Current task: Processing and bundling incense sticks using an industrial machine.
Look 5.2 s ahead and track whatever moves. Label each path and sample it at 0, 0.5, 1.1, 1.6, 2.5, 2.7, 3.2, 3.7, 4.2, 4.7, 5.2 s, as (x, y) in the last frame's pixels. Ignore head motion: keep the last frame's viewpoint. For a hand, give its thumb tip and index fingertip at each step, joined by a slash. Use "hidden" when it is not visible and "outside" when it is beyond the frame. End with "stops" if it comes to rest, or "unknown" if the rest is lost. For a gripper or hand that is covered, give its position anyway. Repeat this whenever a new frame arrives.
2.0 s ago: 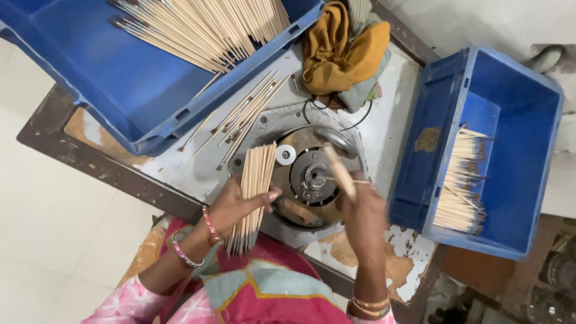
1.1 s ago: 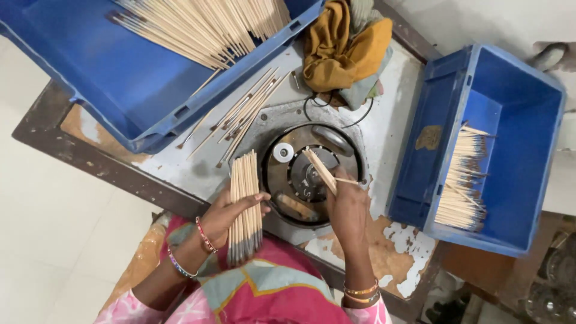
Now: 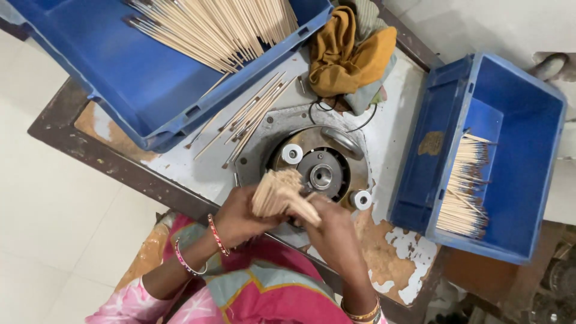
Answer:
large bundle of wooden sticks with grey tips: (270, 198) (247, 213) (248, 208) (268, 197) (257, 211) (250, 213) (260, 207) (277, 197) (249, 208) (260, 211) (281, 196)
small bunch of wooden sticks: (301, 207) (324, 176) (329, 177) (371, 200) (328, 178) (324, 176) (332, 179) (304, 208) (326, 174) (328, 179) (306, 209)
left hand: (281, 217)/(280, 202) (260, 207)/(262, 200) (265, 199)/(265, 188) (285, 214)/(292, 183) (278, 204)/(276, 196) (264, 204)/(267, 199) (279, 201)/(279, 191) (285, 215)/(289, 189) (263, 206)/(265, 198) (280, 203)/(282, 200) (290, 217)/(292, 188)
right hand: (312, 205)/(312, 194) (333, 185)/(332, 175) (338, 187)/(339, 178) (343, 199)/(347, 192) (343, 191)/(344, 180) (332, 186)/(331, 175) (347, 187)/(349, 177) (311, 208)/(310, 196) (329, 182)/(336, 174) (347, 190)/(349, 177) (310, 214)/(316, 199)

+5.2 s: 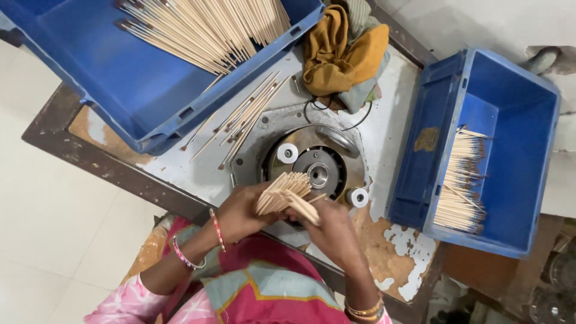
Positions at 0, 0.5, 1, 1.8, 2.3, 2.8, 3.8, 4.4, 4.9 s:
large bundle of wooden sticks with grey tips: (277, 194) (248, 209) (255, 207) (251, 209) (265, 196) (252, 211) (265, 198) (267, 198) (249, 212)
small bunch of wooden sticks: (302, 207) (323, 172) (325, 176) (323, 174) (334, 203) (344, 182) (352, 200) (321, 200) (319, 176)
left hand: (286, 215)/(288, 186) (261, 205)/(263, 196) (275, 205)/(278, 195) (270, 197)/(271, 183) (282, 215)/(285, 186) (269, 209)/(270, 200) (285, 209)/(285, 187) (279, 216)/(279, 198) (264, 206)/(266, 198)
right hand: (306, 212)/(312, 196) (325, 181)/(325, 168) (339, 193)/(340, 175) (331, 183)/(334, 173) (316, 207)/(321, 196) (325, 187)/(326, 176) (328, 203)/(331, 195) (310, 201)/(312, 193) (325, 187)/(330, 171)

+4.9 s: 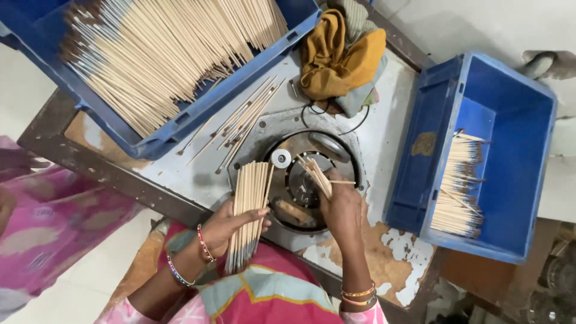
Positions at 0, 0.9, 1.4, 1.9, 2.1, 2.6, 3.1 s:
large bundle of wooden sticks with grey tips: (248, 214) (254, 206) (253, 210) (269, 192) (255, 210) (280, 199) (243, 209)
small bunch of wooden sticks: (319, 178) (344, 183) (325, 179) (367, 206) (325, 179) (319, 209) (319, 176)
left hand: (264, 208)/(266, 200) (272, 210)/(274, 203) (268, 207)/(268, 187) (285, 210)/(289, 188) (273, 204)/(272, 193) (284, 216)/(283, 189) (257, 198)/(260, 195)
right hand: (325, 190)/(330, 174) (319, 188)/(323, 179) (329, 188)/(335, 172) (331, 200)/(336, 193) (335, 191)/(336, 174) (312, 217)/(313, 209) (324, 188)/(326, 174)

